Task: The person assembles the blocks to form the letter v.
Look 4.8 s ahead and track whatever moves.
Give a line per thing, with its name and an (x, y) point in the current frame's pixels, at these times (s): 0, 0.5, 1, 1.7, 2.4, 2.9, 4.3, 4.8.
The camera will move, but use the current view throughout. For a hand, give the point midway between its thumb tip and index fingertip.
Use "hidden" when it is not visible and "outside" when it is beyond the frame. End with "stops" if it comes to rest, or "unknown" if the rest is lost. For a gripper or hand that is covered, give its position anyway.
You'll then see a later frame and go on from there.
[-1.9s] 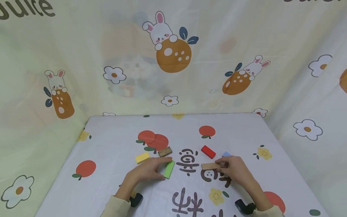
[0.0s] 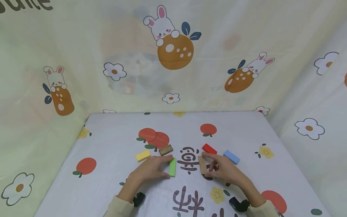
green block: (172, 167) (173, 167) (175, 165) (177, 164) (179, 162) (180, 162) stops
light wooden block: (202, 165) (203, 165) (200, 165) (197, 163) (195, 162) (194, 162) (192, 165) (192, 165)
left hand: (178, 165) (178, 165) (180, 164) (183, 163) (183, 160) (184, 161) (187, 163) (187, 163)
right hand: (208, 163) (207, 163) (205, 165) (202, 163) (201, 162) (201, 162) (197, 165) (197, 165)

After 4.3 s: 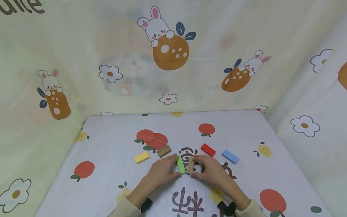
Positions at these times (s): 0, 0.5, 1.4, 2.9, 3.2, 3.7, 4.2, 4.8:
left hand: (186, 163) (186, 164) (186, 164) (186, 164) (186, 164) (185, 162) (189, 166) (192, 172)
right hand: (196, 165) (196, 166) (196, 165) (196, 165) (196, 165) (196, 166) (204, 157) (214, 149)

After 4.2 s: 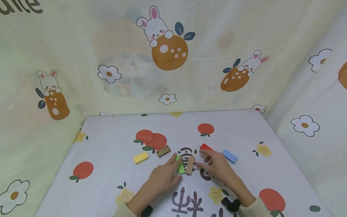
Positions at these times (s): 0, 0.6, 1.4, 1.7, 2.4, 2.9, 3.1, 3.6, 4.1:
left hand: (188, 166) (192, 172) (194, 178) (194, 178) unknown
right hand: (203, 157) (213, 149) (212, 149) (213, 149) (214, 152) (214, 152) (214, 151) (211, 150) (210, 149)

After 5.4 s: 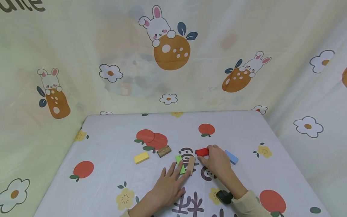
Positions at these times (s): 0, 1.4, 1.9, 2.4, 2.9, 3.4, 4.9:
red block: (203, 152) (198, 150) (197, 150) stops

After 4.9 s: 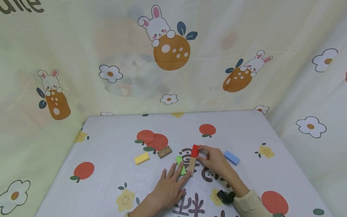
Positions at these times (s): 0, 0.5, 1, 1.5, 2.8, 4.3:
blue block: (232, 158) (232, 158) (232, 158) (232, 158) (230, 156) (215, 153)
right hand: (202, 152) (204, 152) (209, 151) (223, 149) (231, 155) (218, 152)

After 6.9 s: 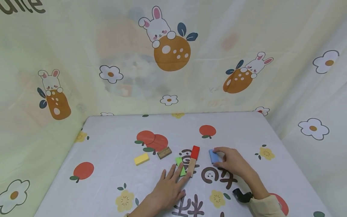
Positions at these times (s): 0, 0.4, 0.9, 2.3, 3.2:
blue block: (214, 157) (212, 154) (210, 153) (208, 149) (205, 145)
right hand: (217, 156) (215, 155) (214, 153) (214, 149) (213, 144)

